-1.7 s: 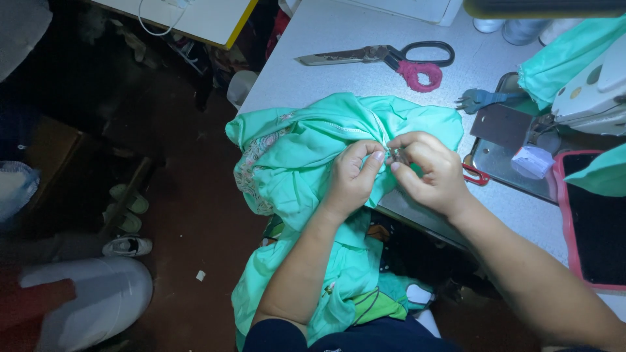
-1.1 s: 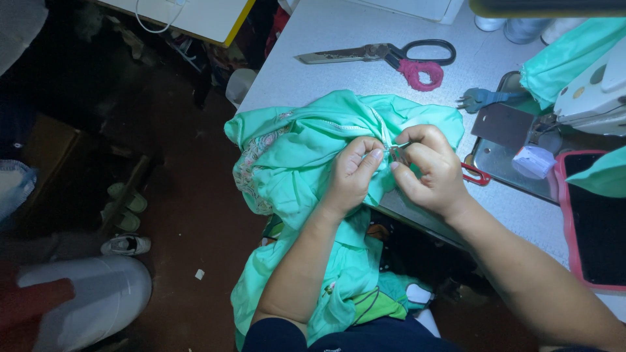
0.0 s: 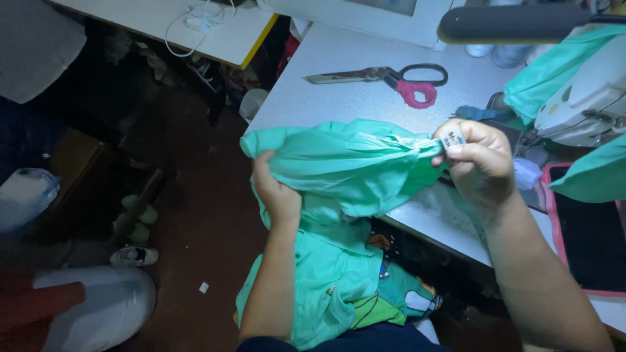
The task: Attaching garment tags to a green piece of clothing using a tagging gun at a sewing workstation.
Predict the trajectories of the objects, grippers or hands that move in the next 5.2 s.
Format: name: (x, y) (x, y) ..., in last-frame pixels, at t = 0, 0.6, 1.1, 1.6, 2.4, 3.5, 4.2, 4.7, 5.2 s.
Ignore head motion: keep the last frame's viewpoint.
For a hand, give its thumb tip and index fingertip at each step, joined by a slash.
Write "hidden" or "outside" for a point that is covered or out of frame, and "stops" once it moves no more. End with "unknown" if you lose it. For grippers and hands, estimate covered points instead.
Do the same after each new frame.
mint green garment: (333, 181) (343, 157) (349, 167) (336, 159) (336, 162) (326, 162) stops
metal razor blade: (452, 140) (452, 133) (462, 122) (480, 112) (453, 131) (429, 146) (418, 157) (413, 161) (409, 161)
left hand: (276, 164)/(272, 149) (315, 103)/(304, 55) (341, 104)/(348, 89) (408, 153)/(418, 146) (299, 136)/(292, 123) (400, 149)/(397, 144) (393, 155)/(394, 149) (394, 156)/(395, 157) (394, 156)/(396, 161)
right hand: (452, 153)/(444, 155) (448, 144)/(451, 149) (457, 133)/(461, 137) (475, 123)/(469, 119) (449, 132)/(462, 143) (425, 154)/(428, 162) (409, 165)/(422, 173) stops

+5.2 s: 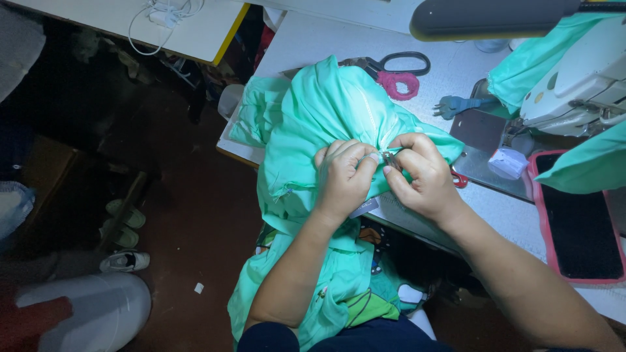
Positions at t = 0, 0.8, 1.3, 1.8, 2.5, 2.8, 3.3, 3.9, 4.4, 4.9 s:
metal razor blade: (390, 159) (392, 161) (390, 160) (389, 160) (411, 154) (411, 156) (403, 157) (404, 161) (404, 161) (399, 164)
left hand: (374, 156)/(378, 161) (371, 156)/(376, 161) (372, 157)/(377, 161) (371, 158)/(377, 161) (376, 162)/(377, 158) (378, 173)/(388, 158) (385, 166)/(383, 163) (390, 163)/(383, 165) (384, 166)/(383, 165) (381, 167)/(380, 165)
right hand: (387, 162)/(400, 173) (389, 165)/(403, 175) (388, 162)/(397, 173) (386, 164)/(395, 172) (403, 160)/(418, 172) (402, 164)/(417, 174) (396, 163)/(414, 174) (395, 169)/(415, 178) (395, 169)/(415, 178) (393, 169)/(409, 178)

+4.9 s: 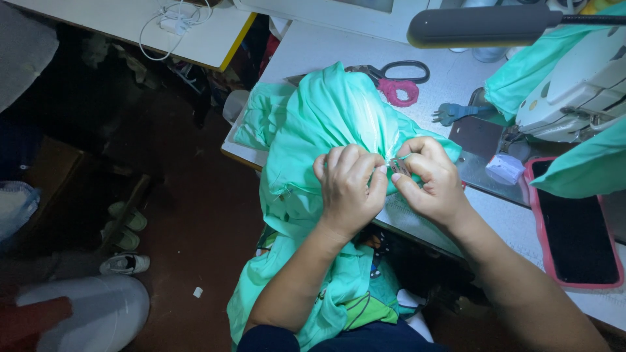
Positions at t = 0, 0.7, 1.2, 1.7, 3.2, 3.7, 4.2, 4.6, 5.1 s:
metal razor blade: (399, 167) (397, 167) (397, 167) (394, 168) (394, 169) (417, 162) (406, 166) (391, 172) (391, 173)
left hand: (382, 170)/(381, 168) (383, 170)/(382, 169) (380, 168)/(379, 168) (382, 171)/(381, 172) (383, 171)/(381, 173) (384, 171)/(382, 171) (381, 174)/(382, 176) (367, 183)/(379, 179) (372, 183)/(379, 179)

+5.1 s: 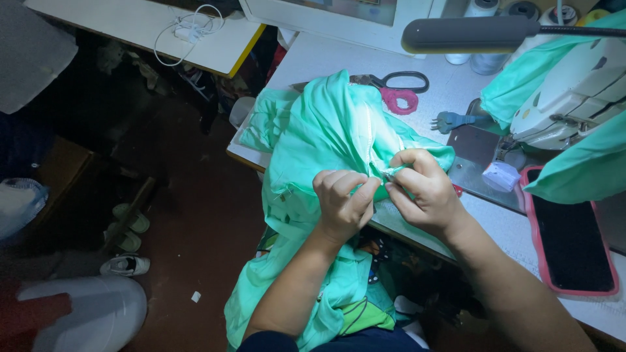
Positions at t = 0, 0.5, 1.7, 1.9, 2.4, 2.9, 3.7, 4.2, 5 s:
mint green garment: (309, 170) (310, 170) (308, 173) (308, 173) (308, 173) (309, 174) (310, 175) (310, 176) (297, 194)
metal razor blade: (390, 177) (409, 162) (414, 164) (400, 175) (388, 178) (395, 173) (411, 161) (403, 173) (384, 188)
left hand: (371, 185)/(378, 182) (373, 181)/(384, 178) (385, 189)/(378, 187) (364, 173)/(364, 183) (364, 173)/(366, 186) (361, 167)/(365, 179) (366, 169)/(372, 173) (368, 180)/(374, 175) (342, 204)/(353, 213)
right hand: (391, 180)/(397, 188) (405, 170)/(420, 179) (413, 174)/(425, 180) (393, 188)/(406, 191) (384, 181)/(391, 187) (389, 181)/(405, 189) (401, 171)/(404, 178) (398, 182)/(406, 188) (376, 195)/(393, 198)

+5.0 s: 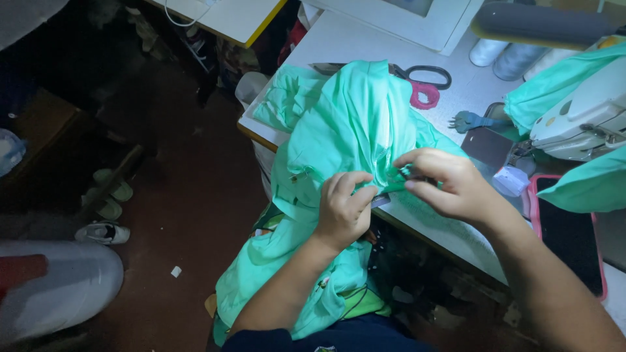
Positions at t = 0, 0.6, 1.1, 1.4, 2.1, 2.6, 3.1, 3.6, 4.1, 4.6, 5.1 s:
mint green garment: (318, 171) (322, 166) (328, 169) (333, 175) (345, 176) (342, 180) (344, 181) (328, 181) (321, 181) stops
metal razor blade: (409, 174) (431, 145) (426, 160) (420, 157) (480, 122) (469, 123) (446, 141) (387, 175) (398, 165) (407, 177) (405, 174)
left hand: (362, 186)/(373, 196) (327, 188)/(336, 190) (368, 166)/(377, 128) (338, 128)/(330, 82) (340, 100)/(329, 107) (335, 133)/(326, 119) (357, 156)/(352, 141) (371, 155)/(380, 140) (383, 182)/(375, 166) (375, 165)/(375, 162) (372, 171)/(376, 171)
right hand: (400, 180)/(416, 184) (420, 156)/(427, 163) (425, 174)/(441, 179) (420, 167)/(439, 171) (469, 130)/(479, 139) (466, 131)/(477, 144) (445, 153)/(457, 158) (382, 180)/(395, 180) (390, 172)/(406, 179) (399, 185)/(403, 202) (395, 182)/(390, 183)

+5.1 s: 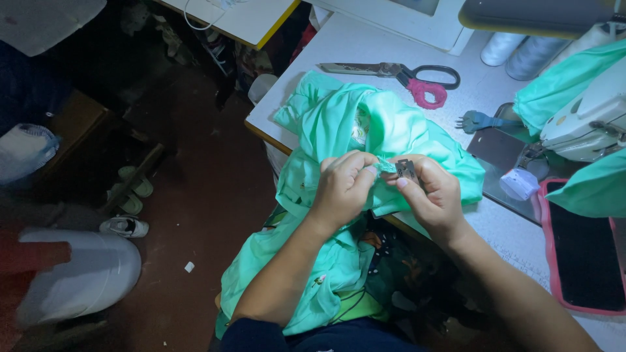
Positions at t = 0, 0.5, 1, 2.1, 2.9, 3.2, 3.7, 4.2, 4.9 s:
left hand: (373, 167)/(376, 168) (379, 169)/(381, 169) (375, 166)/(380, 168) (374, 170)/(381, 176) (370, 170)/(376, 171) (378, 173)/(381, 172) (374, 177)/(378, 183) stops
right hand: (395, 178)/(390, 180) (397, 175)/(409, 186) (391, 175)/(402, 186) (391, 174)/(401, 181) (397, 171)/(411, 181) (403, 170)/(406, 178) (393, 177)/(406, 188) stops

